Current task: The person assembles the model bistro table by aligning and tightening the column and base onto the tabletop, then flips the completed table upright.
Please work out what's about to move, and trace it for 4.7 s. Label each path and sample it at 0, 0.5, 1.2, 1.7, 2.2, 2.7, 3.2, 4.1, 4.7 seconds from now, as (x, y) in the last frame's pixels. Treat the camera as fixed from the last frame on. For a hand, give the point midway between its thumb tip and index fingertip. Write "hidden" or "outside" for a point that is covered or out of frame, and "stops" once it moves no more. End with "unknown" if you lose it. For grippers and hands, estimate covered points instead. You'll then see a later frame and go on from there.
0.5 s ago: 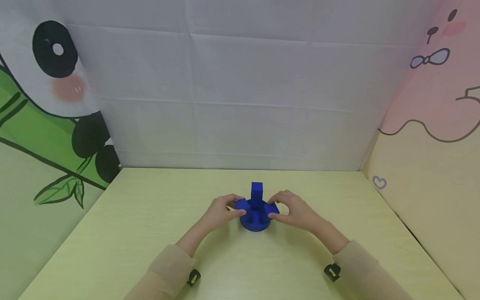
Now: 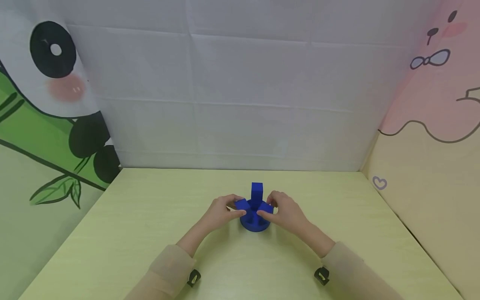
right hand: (256, 209) (257, 208) (255, 205) (254, 201) (254, 203) (258, 201) (259, 197) (260, 207) (261, 209)

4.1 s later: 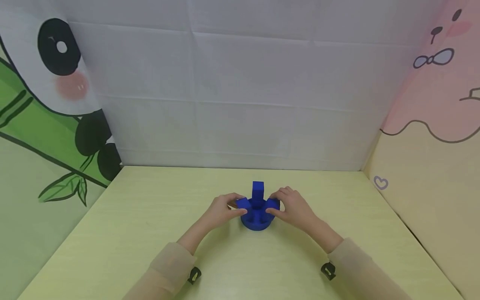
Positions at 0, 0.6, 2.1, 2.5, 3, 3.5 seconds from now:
blue round model tabletop with attached legs: (257, 218) (257, 218) (262, 200) (263, 198) (260, 203) (257, 195)
blue model table leg block: (271, 206) (272, 208) (277, 183) (279, 180) hidden hidden
left hand: (240, 204) (240, 204) (246, 177) (244, 179) (246, 207) (245, 197)
right hand: (262, 205) (263, 207) (262, 204) (268, 197) (266, 192) (264, 190)

